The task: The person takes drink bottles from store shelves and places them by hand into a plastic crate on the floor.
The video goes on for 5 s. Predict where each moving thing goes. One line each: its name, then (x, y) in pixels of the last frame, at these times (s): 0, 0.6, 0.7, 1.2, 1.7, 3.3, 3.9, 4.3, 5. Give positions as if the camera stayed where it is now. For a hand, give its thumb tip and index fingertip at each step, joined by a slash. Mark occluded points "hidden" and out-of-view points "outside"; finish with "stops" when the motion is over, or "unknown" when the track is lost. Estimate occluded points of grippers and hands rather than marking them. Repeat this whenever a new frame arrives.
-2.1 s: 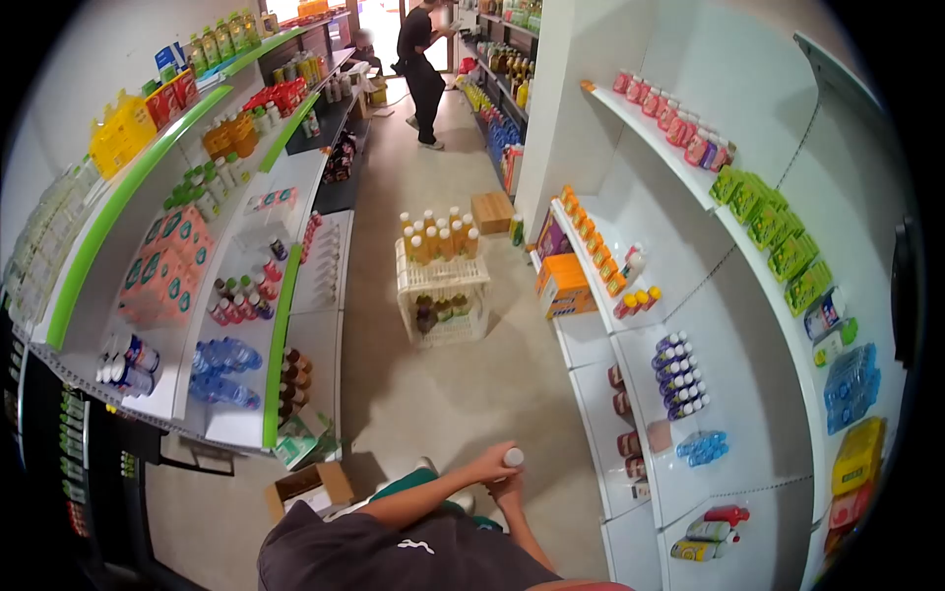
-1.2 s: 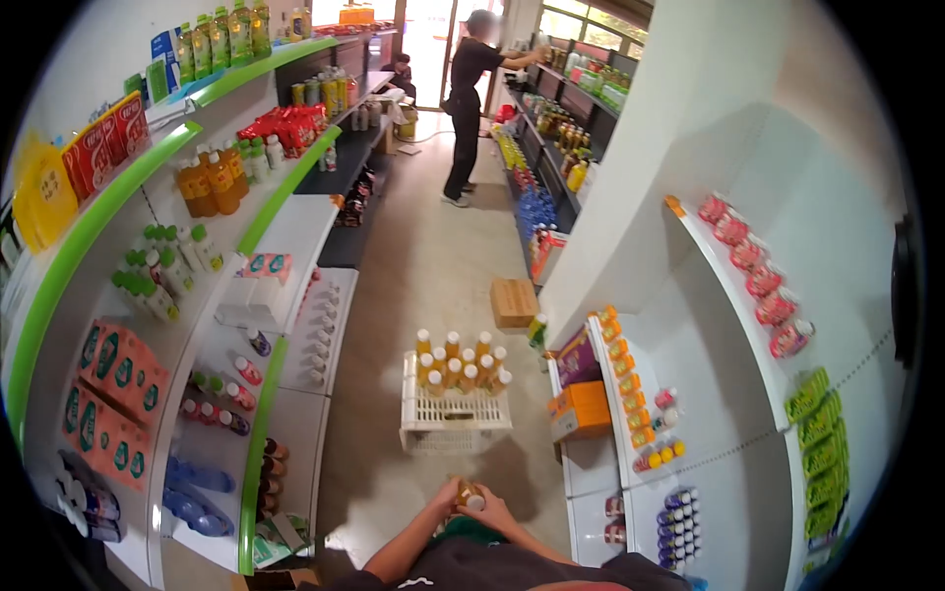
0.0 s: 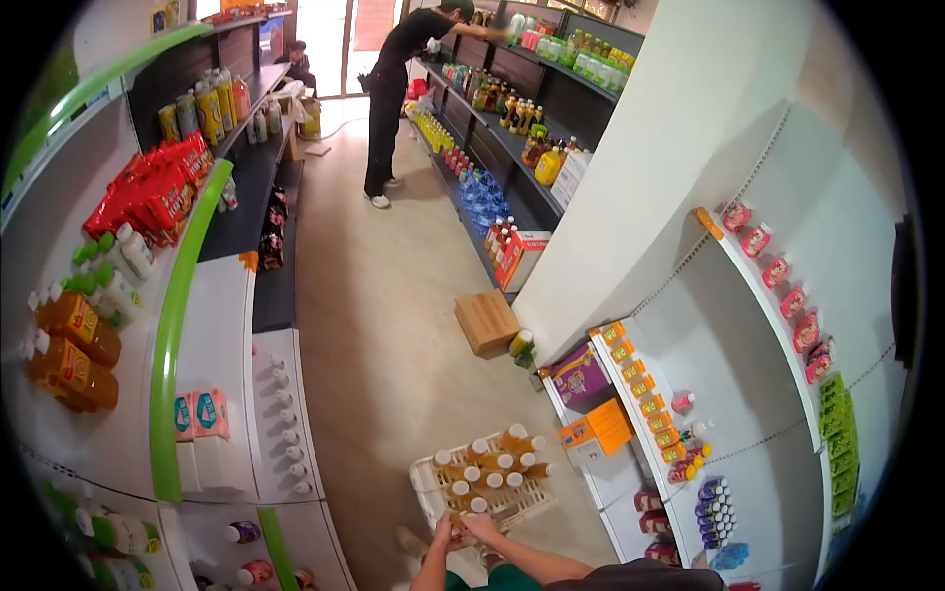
yellow tea bottle with white cap: (470, 516) (451, 527) (447, 525) (470, 527) (471, 531) hidden hidden hidden hidden
left hand: (447, 513)/(459, 517) (435, 519)/(448, 517) (432, 520)/(444, 520) (452, 520)/(459, 522) (453, 529)/(461, 526) outside unknown
right hand: (457, 516)/(467, 528) (442, 523)/(448, 528) (437, 523)/(442, 523) (468, 526)/(466, 529) (468, 518)/(462, 520) outside unknown

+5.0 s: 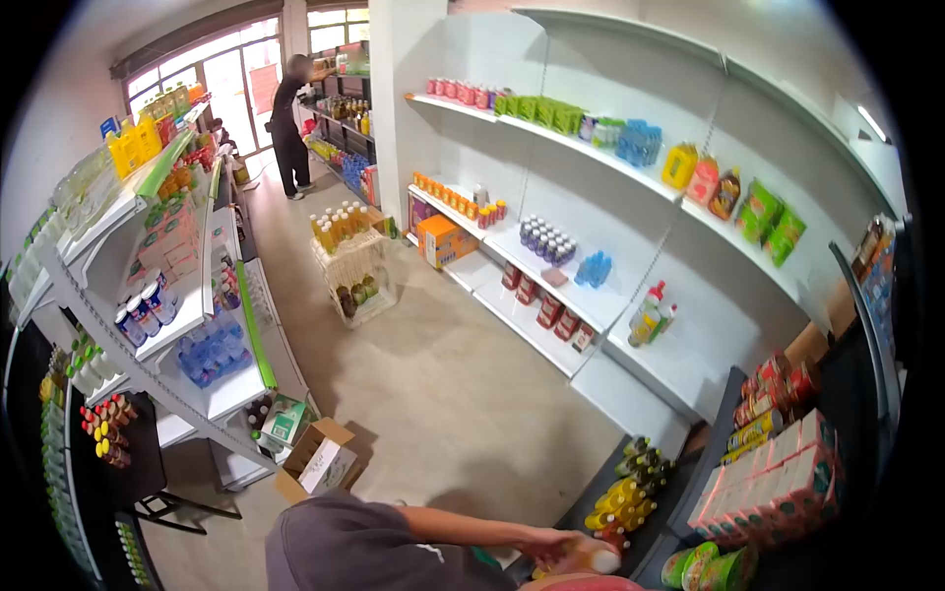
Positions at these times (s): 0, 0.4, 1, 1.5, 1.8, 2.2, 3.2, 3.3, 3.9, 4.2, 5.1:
yellow tea bottle with white cap: (585, 557) (404, 441) (417, 357) (388, 287) (375, 263) (347, 238) (335, 235) (334, 236) (334, 237) (334, 237) hidden
yellow tea bottle with white cap: (363, 219) (363, 219) (363, 219) (363, 219) (363, 219) (363, 219) (363, 219) (363, 219) (363, 219) (367, 218) (446, 265)
left hand: (579, 538)/(577, 558) (414, 433)/(427, 443) (416, 345)/(413, 356) (385, 286)/(391, 294) (375, 268)/(381, 272) (344, 239)/(343, 253) (331, 232)/(332, 243) (331, 231)/(333, 242) (364, 227)/(367, 232) (374, 221)/(370, 226) (442, 257)/(446, 271)
right hand: (570, 531)/(594, 530) (395, 448)/(409, 434) (414, 348)/(421, 353) (389, 285)/(394, 289) (375, 255)/(377, 262) (348, 235)/(349, 241) (331, 229)/(333, 237) (332, 230)/(334, 239) (360, 210)/(364, 219) (365, 214)/(370, 216) (450, 252)/(444, 260)

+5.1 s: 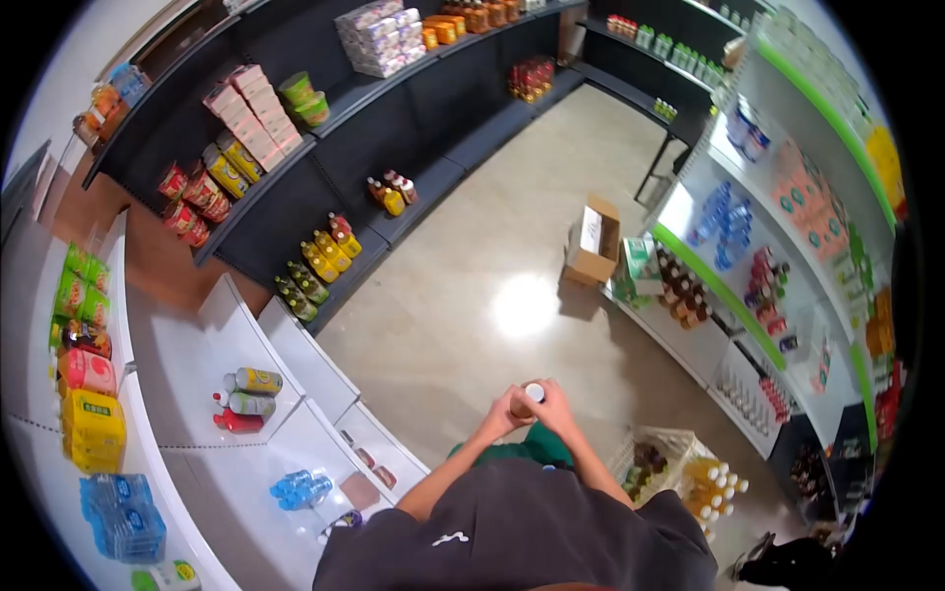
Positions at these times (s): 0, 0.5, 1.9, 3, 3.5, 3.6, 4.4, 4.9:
yellow tea bottle with white cap: (527, 400) (532, 283) (397, 70) (344, 77) (323, 78) (322, 78) (311, 81) (315, 83)
left hand: (537, 419)/(526, 396) (531, 305)/(530, 283) unknown
right hand: (523, 393)/(531, 392) (519, 266)/(526, 273) (391, 69)/(400, 70) (346, 78)/(355, 75) (326, 82)/(329, 84) (327, 81)/(329, 83) (327, 81)/(323, 85) (494, 199)/(494, 202)

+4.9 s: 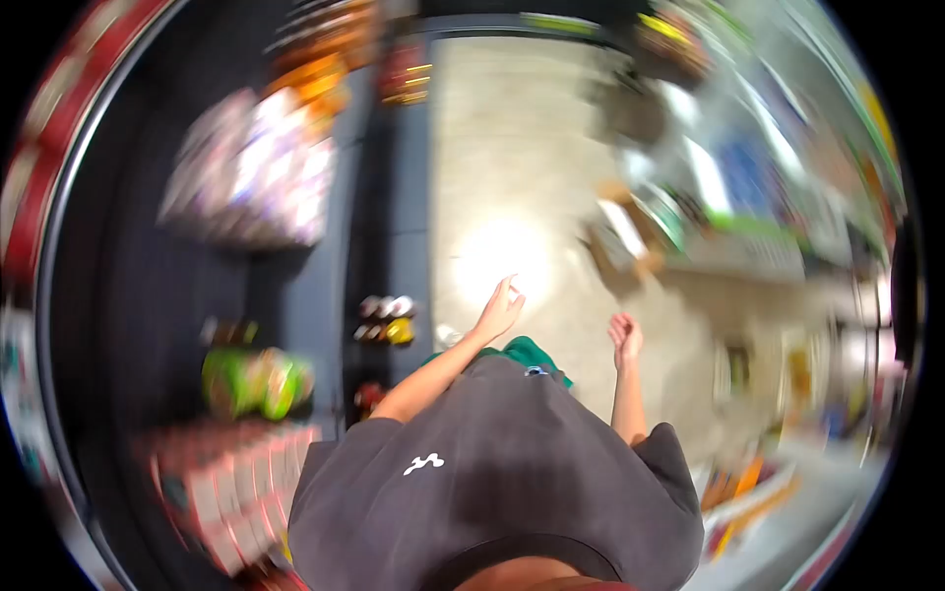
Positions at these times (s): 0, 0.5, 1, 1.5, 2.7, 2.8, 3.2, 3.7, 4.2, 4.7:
yellow tea bottle with white cap: hidden (798, 348) (798, 348) (798, 348) (793, 357) (789, 363) (775, 356) (732, 308) (651, 289) (515, 253)
left hand: (516, 300)/(511, 281) (638, 364)/(635, 356) (653, 334)/(642, 332) (783, 346)/(778, 348) (787, 370)/(786, 351) (787, 369)/(788, 345) (775, 367)/(769, 351) (741, 325)/(728, 311) (673, 299)/(649, 292) (540, 261)/(504, 262)
right hand: (626, 325)/(616, 320) (594, 519)/(592, 509) (698, 454)/(690, 453) (788, 397)/(782, 401) (802, 361)/(803, 353) (803, 363)/(802, 353) (795, 358)/(793, 349) (749, 325)/(744, 306) (676, 299)/(659, 277) (524, 262)/(509, 241)

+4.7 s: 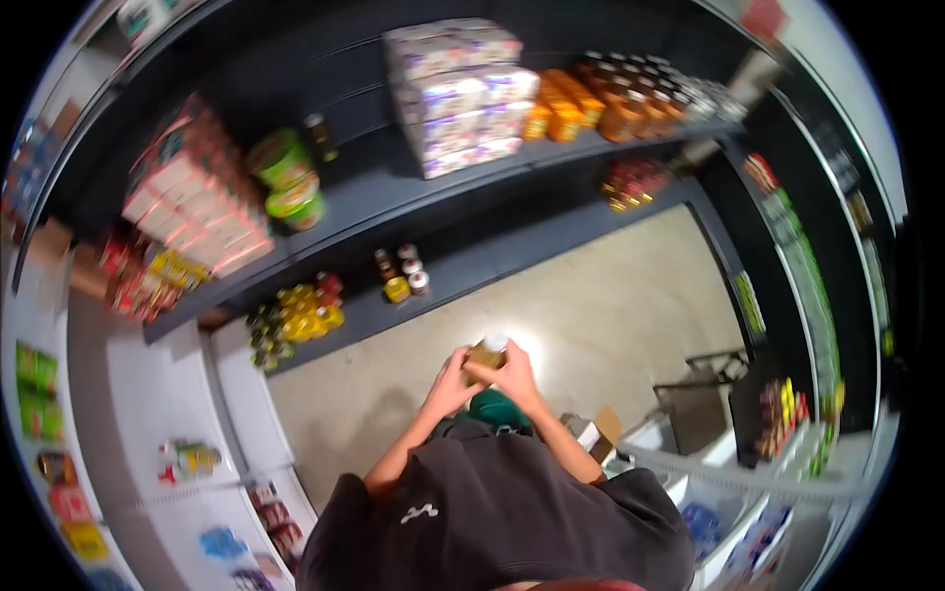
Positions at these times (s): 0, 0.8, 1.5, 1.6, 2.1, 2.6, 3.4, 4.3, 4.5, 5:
yellow tea bottle with white cap: (484, 359) (336, 161) (321, 151) (321, 151) hidden hidden hidden hidden hidden (322, 148)
left hand: (485, 384)/(471, 352) (347, 179)/(322, 166) (345, 191)/(332, 175) (361, 226)/(355, 211) (482, 479)/(476, 484) (547, 385)/(550, 376) outside/(529, 588) outside outside outside
right hand: (471, 368)/(488, 348) (340, 170)/(341, 154) (326, 165)/(332, 150) (332, 170)/(340, 156) (375, 361)/(367, 358) (394, 418)/(391, 412) outside outside outside outside

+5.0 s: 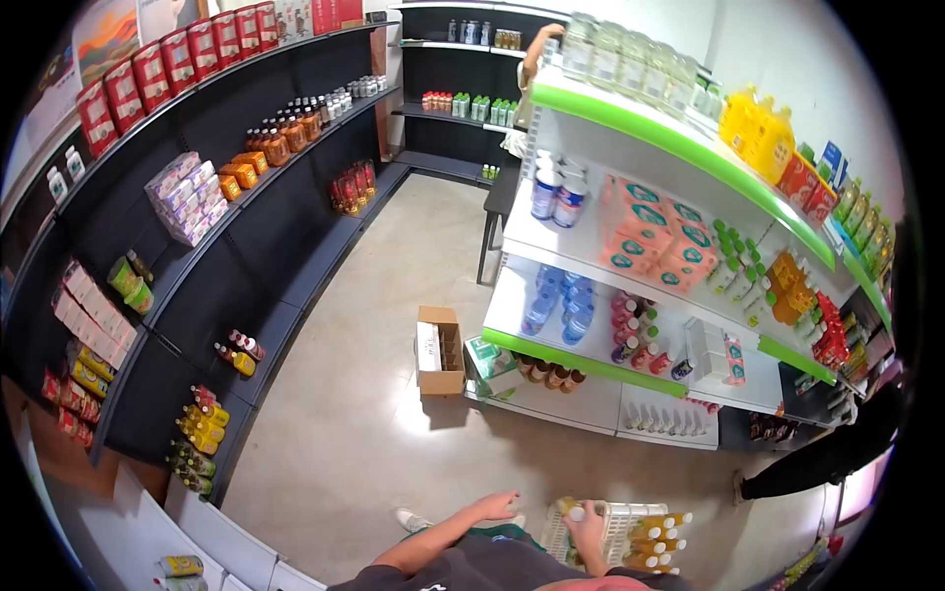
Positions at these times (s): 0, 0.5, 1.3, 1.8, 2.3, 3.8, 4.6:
yellow tea bottle with white cap: (571, 511) (385, 461) (196, 277) (163, 268) (148, 278) hidden hidden
left hand: (515, 512)/(520, 495) (376, 474)/(366, 451) (196, 277)/(184, 276) (165, 265)/(153, 265) (154, 276)/(146, 279) (357, 444)/(370, 452) (529, 479)/(529, 477)
right hand: (566, 516)/(584, 505) (368, 462)/(377, 444) (190, 244)/(190, 254) (156, 262)/(156, 254) (147, 277)/(145, 266) (348, 508)/(355, 514) (555, 577)/(552, 582)

